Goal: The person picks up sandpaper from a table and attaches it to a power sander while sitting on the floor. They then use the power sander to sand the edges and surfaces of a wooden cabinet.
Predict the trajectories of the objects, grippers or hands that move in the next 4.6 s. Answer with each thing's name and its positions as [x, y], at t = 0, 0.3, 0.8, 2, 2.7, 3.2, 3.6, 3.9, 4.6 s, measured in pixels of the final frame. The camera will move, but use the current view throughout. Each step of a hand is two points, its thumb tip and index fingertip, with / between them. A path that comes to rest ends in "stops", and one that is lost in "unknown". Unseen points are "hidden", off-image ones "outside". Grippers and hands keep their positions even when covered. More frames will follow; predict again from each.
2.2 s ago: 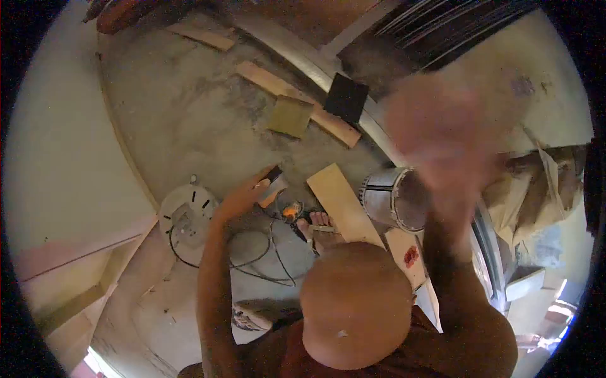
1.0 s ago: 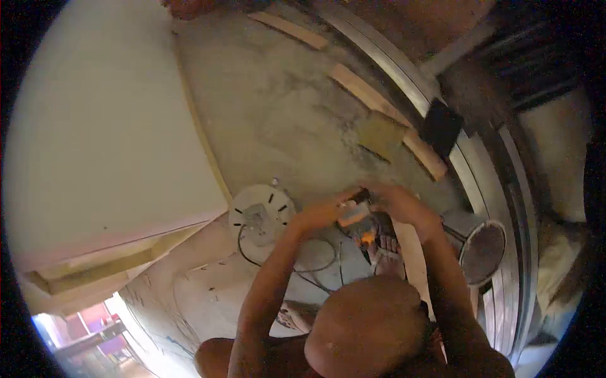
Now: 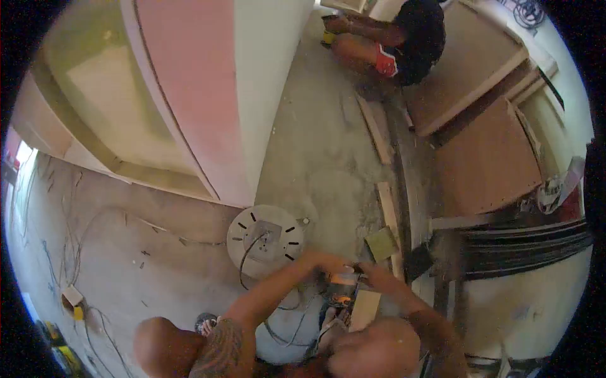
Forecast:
grey and orange corded power sander: [343, 287] [340, 287] [343, 283] [334, 276] stops
left hand: [351, 273]/[350, 270] [348, 269]/[348, 266] [355, 261]/[356, 260] [394, 374]/[447, 326] [430, 370]/[469, 344] [430, 365]/[460, 354] [426, 357]/[452, 350] [423, 351]/[443, 345] [433, 357]/[461, 311]
right hand: [358, 281]/[355, 266] [358, 282]/[356, 269] [381, 264]/[377, 251] outside [422, 366]/[416, 349] [426, 360]/[423, 345] [428, 358]/[421, 342] [421, 343]/[417, 326] [443, 353]/[431, 339]

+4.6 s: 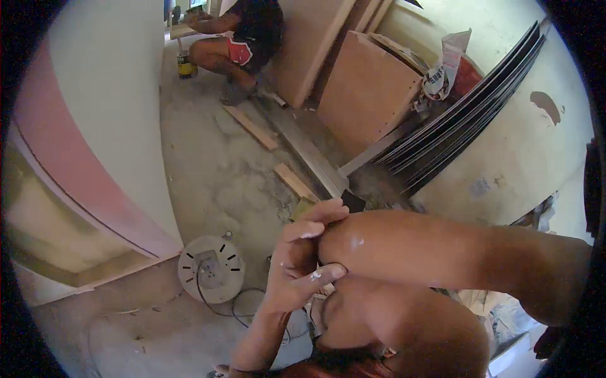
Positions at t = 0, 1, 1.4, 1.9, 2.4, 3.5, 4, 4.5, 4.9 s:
left hand: [346, 279]/[323, 229] [326, 261]/[324, 240] [371, 298]/[382, 276] [379, 257]/[400, 257] [366, 252]/[391, 260] [362, 267]/[374, 260] [146, 370]/[150, 363] outside outside
right hand: [338, 272]/[324, 265] [481, 134]/[445, 138] [419, 348]/[406, 348] [316, 286]/[315, 290] [318, 286]/[316, 286] [322, 289]/[327, 283] [387, 327]/[374, 303] outside/[438, 372] [266, 260]/[267, 250]

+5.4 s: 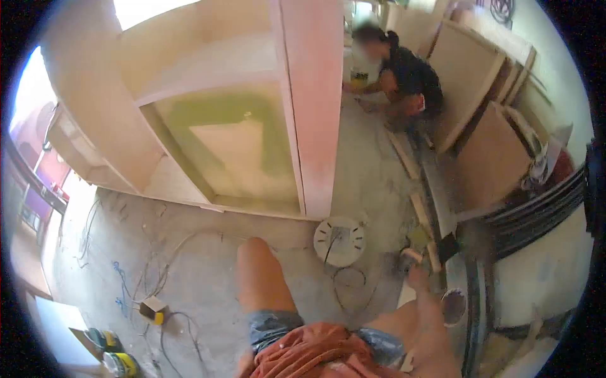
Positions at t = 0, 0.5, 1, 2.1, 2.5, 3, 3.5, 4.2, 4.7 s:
grey and orange corded power sander: [404, 261] [394, 253] [383, 259] [345, 292] [372, 263] [334, 185] [322, 139] [319, 121] [324, 176]
left hand: [240, 341]/[253, 344] [292, 291]/[295, 285] [328, 292]/[332, 302] [324, 275]/[336, 274] [256, 267]/[263, 266] [190, 102]/[191, 91] [228, 84]/[224, 62] [228, 86]/[228, 61] [228, 84]/[229, 61]
right hand: [407, 272]/[415, 260] [386, 256]/[398, 241] [378, 260]/[384, 255] [343, 305]/[363, 283] [379, 267]/[397, 252] [337, 200]/[372, 182] [313, 156]/[337, 144] [311, 141]/[330, 127] [311, 191]/[326, 187]

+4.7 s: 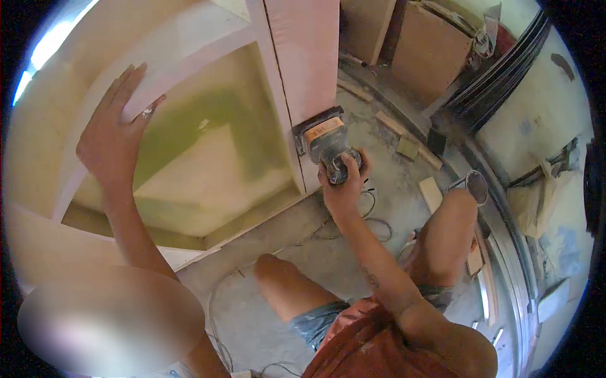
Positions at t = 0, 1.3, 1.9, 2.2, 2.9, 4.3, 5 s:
grey and orange corded power sander: [328, 144] [329, 138] [335, 154] [345, 80] [340, 116] [326, 0] [321, 31]
right hand: [323, 168]/[343, 154] [323, 161]/[346, 144] [328, 173]/[349, 160] [343, 108]/[373, 80] [337, 145]/[359, 127] [325, 25]/outside [321, 54]/[373, 12]

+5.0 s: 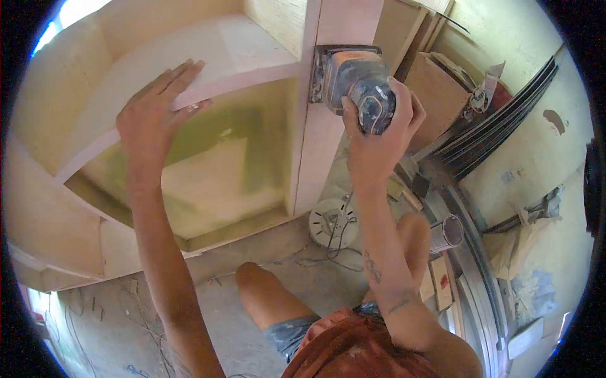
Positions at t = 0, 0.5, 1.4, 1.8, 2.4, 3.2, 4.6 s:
grey and orange corded power sander: [354, 83] [356, 81] [324, 194] [347, 138] [358, 77] [365, 65] [346, 131]
left hand: [203, 102]/[198, 61] [201, 101]/[196, 61] [203, 97]/[196, 62] [196, 101]/[195, 63] [189, 107]/[197, 62] [193, 104]/[198, 60] [200, 102]/[199, 59]
right hand: [349, 100]/[396, 79] [349, 101]/[392, 78] [314, 210]/[333, 202] [339, 159]/[372, 146] [350, 102]/[395, 76] [349, 83]/[393, 55] [338, 149]/[368, 135]

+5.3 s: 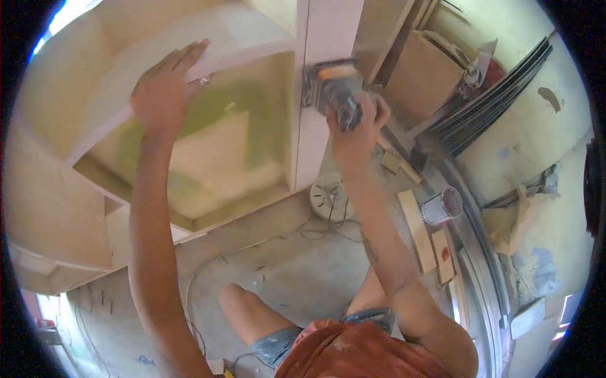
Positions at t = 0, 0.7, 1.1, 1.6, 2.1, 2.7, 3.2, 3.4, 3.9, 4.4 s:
grey and orange corded power sander: [336, 91] [327, 157] [353, 71] [363, 4] [360, 1] [335, 111] [338, 95] [350, 22] [349, 25] [347, 29]
right hand: [330, 110]/[357, 93] [321, 170]/[338, 162] [347, 88]/[380, 70] outside [357, 8]/outside [324, 132]/[348, 117] [330, 116]/[356, 100] [347, 38]/[386, 15] unknown

